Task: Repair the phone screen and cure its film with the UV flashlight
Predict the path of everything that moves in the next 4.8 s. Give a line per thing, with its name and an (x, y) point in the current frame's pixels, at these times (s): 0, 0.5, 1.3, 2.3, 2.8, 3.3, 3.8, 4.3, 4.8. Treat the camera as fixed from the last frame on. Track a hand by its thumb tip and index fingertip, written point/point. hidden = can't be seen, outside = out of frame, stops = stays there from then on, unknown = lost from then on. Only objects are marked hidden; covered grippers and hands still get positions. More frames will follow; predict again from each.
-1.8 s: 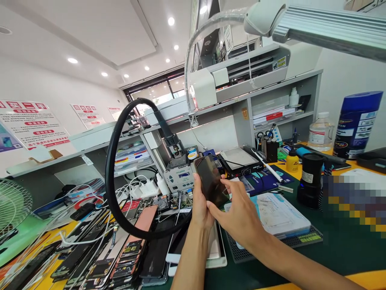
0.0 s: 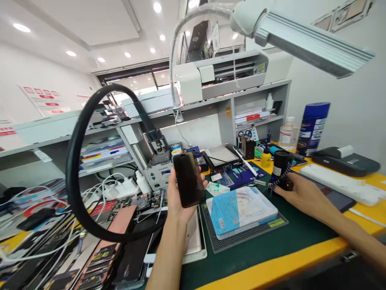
black UV flashlight: (280, 172) hidden (226, 208) hidden (215, 230) (217, 229) stops
right hand: (274, 183)/(283, 187) (231, 198)/(233, 179) (218, 202)/(220, 184) (215, 209)/(217, 194) unknown

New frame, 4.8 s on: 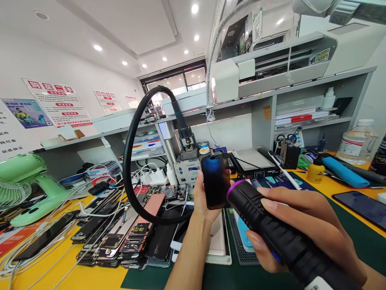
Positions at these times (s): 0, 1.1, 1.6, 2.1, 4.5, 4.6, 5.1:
black UV flashlight: (295, 250) (291, 247) (286, 242) (295, 243) (301, 190) (300, 184) (286, 169)
right hand: (259, 217)/(263, 209) (257, 220)/(263, 211) (254, 219)/(257, 204) (267, 219)/(275, 201) (271, 185)/(281, 175) (269, 180)/(267, 172) (250, 173)/(247, 168)

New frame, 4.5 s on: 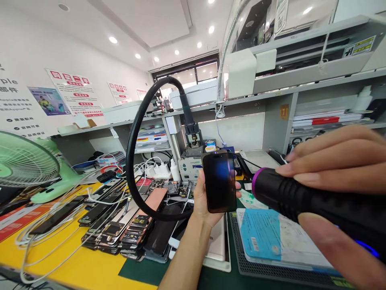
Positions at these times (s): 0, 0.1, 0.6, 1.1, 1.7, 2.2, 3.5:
black smartphone: (220, 182) (220, 182) (224, 186) (225, 187) (232, 189) (233, 190) (235, 190)
black UV flashlight: (338, 213) (338, 205) (313, 181) (309, 168) (313, 162) (314, 149) (325, 151)
left hand: (202, 168)/(228, 169) (202, 168)/(228, 169) (207, 171)/(231, 168) (211, 175)/(233, 170) (218, 175)/(240, 172) (219, 174)/(246, 178) (222, 177)/(246, 176)
right hand: (291, 198)/(311, 190) (289, 193)/(290, 183) (264, 180)/(262, 175) (252, 174)/(252, 174) (253, 164)/(255, 168) (252, 161)/(259, 165) (253, 169)/(259, 168)

